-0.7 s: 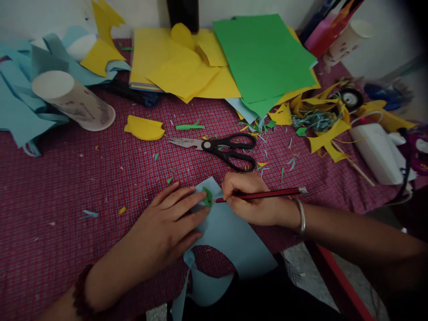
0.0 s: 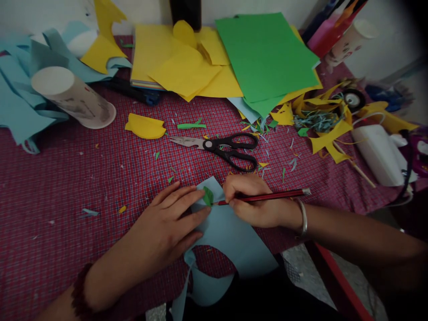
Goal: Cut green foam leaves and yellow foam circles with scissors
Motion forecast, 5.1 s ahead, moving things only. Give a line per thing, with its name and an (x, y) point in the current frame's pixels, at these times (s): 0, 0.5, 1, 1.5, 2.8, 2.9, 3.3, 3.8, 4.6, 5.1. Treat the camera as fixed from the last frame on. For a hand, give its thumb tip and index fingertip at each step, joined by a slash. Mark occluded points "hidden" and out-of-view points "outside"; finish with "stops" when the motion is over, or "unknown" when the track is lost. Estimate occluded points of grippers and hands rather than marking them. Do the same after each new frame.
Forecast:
red pencil: (262, 197) (264, 196) (258, 197) (259, 194) (260, 193) (257, 194) (266, 176) (273, 161) (269, 175) (255, 193)
small green foam leaf: (208, 196) (208, 196) (208, 196) (208, 196) (208, 196) (208, 196) (208, 196) (210, 206) (207, 209) (209, 210)
light blue sheet with cut-out holes: (231, 235) (231, 235) (231, 235) (231, 235) (231, 235) (231, 235) (231, 235) (231, 235) (234, 243) (231, 238)
left hand: (199, 229)/(211, 214) (197, 227)/(210, 215) (198, 228)/(211, 214) (198, 229)/(211, 214) (197, 226)/(211, 213) (196, 226)/(210, 213) (197, 230)/(211, 216) (208, 205)/(212, 208) (192, 215)/(206, 212) (210, 239)/(211, 220)
right hand: (234, 199)/(235, 206) (235, 196)/(237, 204) (231, 198)/(232, 204) (231, 195)/(232, 201) (230, 191)/(231, 199) (228, 191)/(229, 197) (234, 179)/(236, 181) (248, 163)/(250, 163) (237, 184)/(238, 186) (230, 200)/(230, 209)

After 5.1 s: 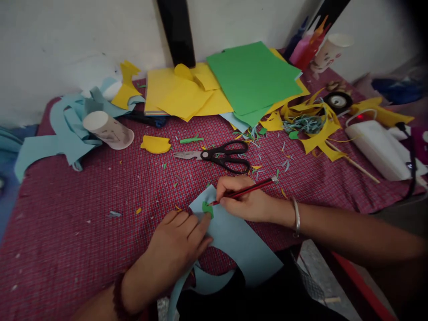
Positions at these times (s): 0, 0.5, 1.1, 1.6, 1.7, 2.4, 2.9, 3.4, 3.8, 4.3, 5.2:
red pencil: (243, 192) (241, 194) (243, 197) (245, 200) (246, 195) (246, 196) (245, 196) (243, 198) (246, 194) (246, 202) (253, 175)
left hand: (209, 235)/(211, 219) (208, 235)/(211, 222) (208, 237)/(209, 224) (209, 238)/(210, 225) (208, 237)/(211, 224) (208, 238)/(211, 223) (206, 238)/(208, 225) (205, 236)/(210, 224) (205, 237)/(209, 225) (205, 236)/(210, 225) (199, 228)/(208, 222)
right hand: (223, 199)/(222, 206) (221, 200)/(218, 205) (223, 204)/(223, 210) (225, 207)/(225, 214) (225, 204)/(225, 211) (225, 203)/(225, 210) (225, 202)/(226, 208) (220, 203)/(219, 208) (223, 203)/(224, 209) (224, 208)/(223, 214) (228, 184)/(227, 182)

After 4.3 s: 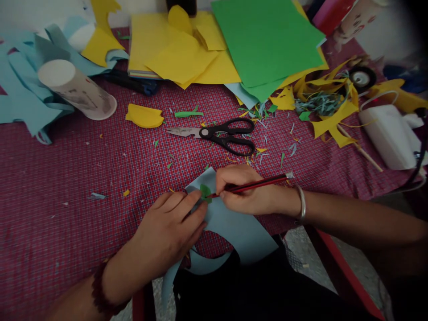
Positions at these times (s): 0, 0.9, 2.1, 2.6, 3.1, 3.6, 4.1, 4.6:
red pencil: (251, 186) (264, 156) (232, 162) (230, 167) (233, 165) (232, 167) (231, 167) (296, 114)
left hand: (202, 221)/(208, 209) (196, 213)/(206, 206) (198, 205)/(207, 197) (199, 206)/(208, 198) (199, 206)/(207, 198) (200, 206)/(208, 199) (200, 207)/(207, 198) (200, 201)/(203, 194)
right hand: (225, 192)/(223, 198) (233, 165)/(233, 163) (219, 177)/(222, 182) (217, 180)/(218, 185) (218, 177)/(220, 182) (218, 180)/(220, 185) (216, 179)/(217, 184) (251, 124)/(253, 130)

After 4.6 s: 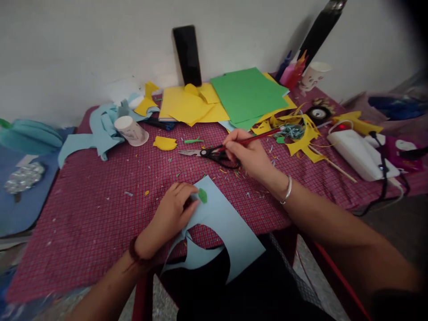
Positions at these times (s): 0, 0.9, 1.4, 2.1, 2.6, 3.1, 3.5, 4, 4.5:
red pencil: (251, 139) (227, 145) stops
small green foam leaf: (203, 195) (190, 178) (162, 174) (121, 167) (160, 177) (200, 187) stops
light blue sheet with cut-out holes: (222, 226) (222, 226) (216, 226) (136, 200) (132, 187) stops
green foam stem strip: (193, 141) (193, 141) (193, 141) (193, 141) (193, 141) (189, 138) (194, 178) (199, 181) (197, 177)
left hand: (198, 202)/(201, 196) (188, 183)/(183, 188) (200, 199)/(201, 203) (125, 175)/(118, 177) (194, 190)/(200, 194) (198, 180)/(197, 190) (187, 170)/(188, 165) (194, 176)/(195, 175) (188, 169)/(188, 173)
right hand: (226, 145)/(227, 149) (223, 160)/(207, 164) unknown

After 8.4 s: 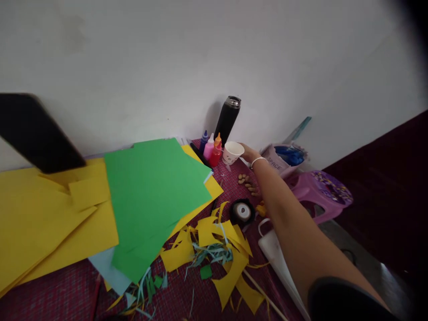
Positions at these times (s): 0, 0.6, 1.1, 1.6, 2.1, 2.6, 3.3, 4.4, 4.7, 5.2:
thin white tape strip: (245, 161) (249, 158) outside hidden hidden hidden hidden outside outside outside
right hand: (228, 149)/(226, 148) (240, 144)/(239, 143) outside unknown

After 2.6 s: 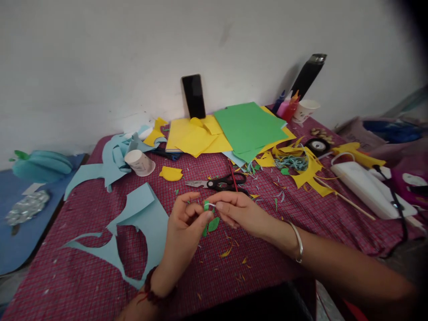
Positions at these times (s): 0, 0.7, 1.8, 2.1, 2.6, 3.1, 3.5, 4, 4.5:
green foam stem strip: (206, 220) (201, 225) (206, 227) (209, 225) (208, 223) (210, 229) (211, 229) (216, 212) (217, 213)
thin white tape strip: (211, 205) hidden (213, 207) (211, 206) (214, 199) (222, 206) (223, 205) (225, 201) (228, 198)
left hand: (210, 211)/(200, 198) (210, 210)/(208, 216) (211, 208)/(213, 215) (213, 210)/(214, 212) (213, 209)/(214, 212) (219, 216)/(220, 213) (219, 214)/(220, 218) (219, 214)/(219, 221) (213, 209)/(213, 208)
right hand: (214, 206)/(205, 206) (217, 210)/(201, 206) (217, 208)/(210, 207) (217, 207)/(210, 203) (218, 201)/(213, 201) (215, 216)/(211, 213) (216, 215)/(214, 214) (219, 204)/(225, 209) (220, 201)/(228, 206)

